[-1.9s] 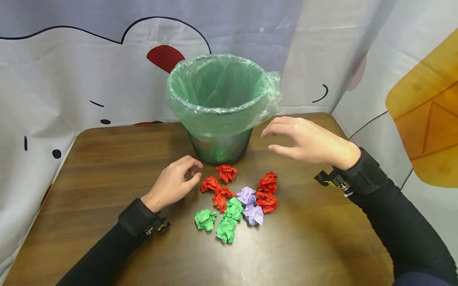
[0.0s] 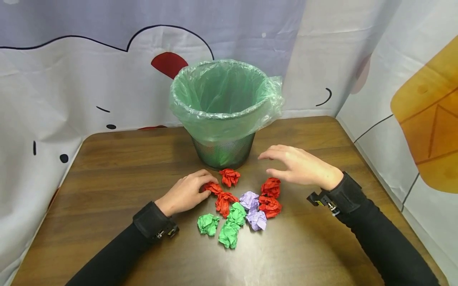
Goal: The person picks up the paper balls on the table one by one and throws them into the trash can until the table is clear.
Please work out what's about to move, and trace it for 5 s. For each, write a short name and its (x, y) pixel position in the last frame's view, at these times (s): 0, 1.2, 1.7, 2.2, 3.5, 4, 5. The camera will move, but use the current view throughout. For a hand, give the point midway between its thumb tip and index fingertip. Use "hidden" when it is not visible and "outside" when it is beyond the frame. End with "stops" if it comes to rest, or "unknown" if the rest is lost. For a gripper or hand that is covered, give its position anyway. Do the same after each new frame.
red crumpled paper ball: (213, 188) (190, 154) (181, 123) (178, 92) hidden hidden hidden
left hand: (213, 186) (190, 147) (177, 119) (177, 87) (187, 98) (190, 125) (217, 168)
right hand: (260, 166) (260, 171) (259, 172) (261, 173) (263, 175) stops

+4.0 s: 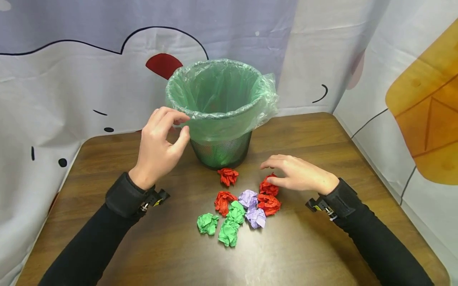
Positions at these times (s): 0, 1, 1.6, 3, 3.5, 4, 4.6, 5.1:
red crumpled paper ball: (269, 187) (269, 187) (268, 183) (269, 165) (273, 151) (275, 130) (270, 98) (250, 72)
left hand: (185, 125) (214, 167) (215, 171) (214, 175) (213, 176) stops
right hand: (261, 175) (262, 176) (264, 180) (266, 165) (271, 152) (274, 133) (272, 98) (251, 74)

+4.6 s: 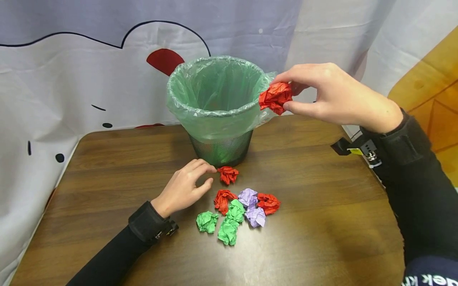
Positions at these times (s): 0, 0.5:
red crumpled paper ball: (276, 97) (255, 70)
right hand: (276, 97) (255, 72)

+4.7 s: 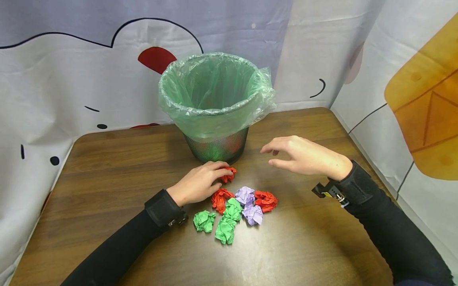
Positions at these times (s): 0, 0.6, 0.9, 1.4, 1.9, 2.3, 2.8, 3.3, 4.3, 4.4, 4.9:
red crumpled paper ball: (228, 174) (225, 174) (224, 174) (215, 171) (215, 165) (211, 157) (192, 132) (188, 95) hidden hidden hidden
left hand: (225, 178) (221, 176) (219, 175) (213, 173) (212, 168) (208, 159) (188, 131) (182, 94) (188, 75) (188, 77) (187, 97)
right hand: (262, 159) (263, 160) (264, 161) (266, 162) (264, 163) (265, 163) (265, 163) (264, 164) (266, 165) (265, 166) (263, 173)

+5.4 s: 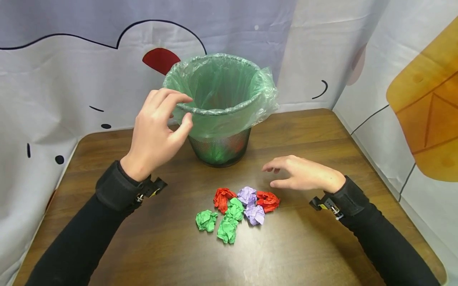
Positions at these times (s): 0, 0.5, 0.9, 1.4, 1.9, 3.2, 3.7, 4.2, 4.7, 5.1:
red crumpled paper ball: (268, 201) (268, 201) (268, 201) (268, 201) (266, 200) (269, 189) (272, 180) (277, 163) (280, 148) (278, 130)
left hand: (187, 109) (187, 129) (190, 140) (194, 149) (197, 155) (199, 159) (201, 161) (201, 163) (202, 165) (203, 166)
right hand: (263, 177) (263, 180) (264, 183) (260, 191) (257, 196) (260, 189) (264, 181) (268, 166) (271, 152) (268, 133)

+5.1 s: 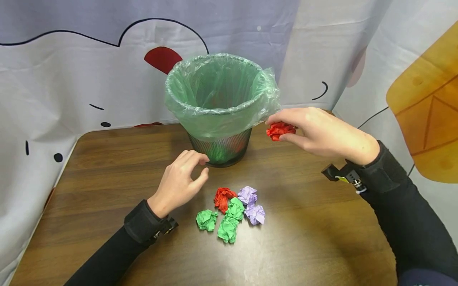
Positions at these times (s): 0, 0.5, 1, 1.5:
red crumpled paper ball: (281, 130) (276, 97) (266, 76) (254, 60)
right hand: (270, 133) (266, 99) (257, 77) (245, 65)

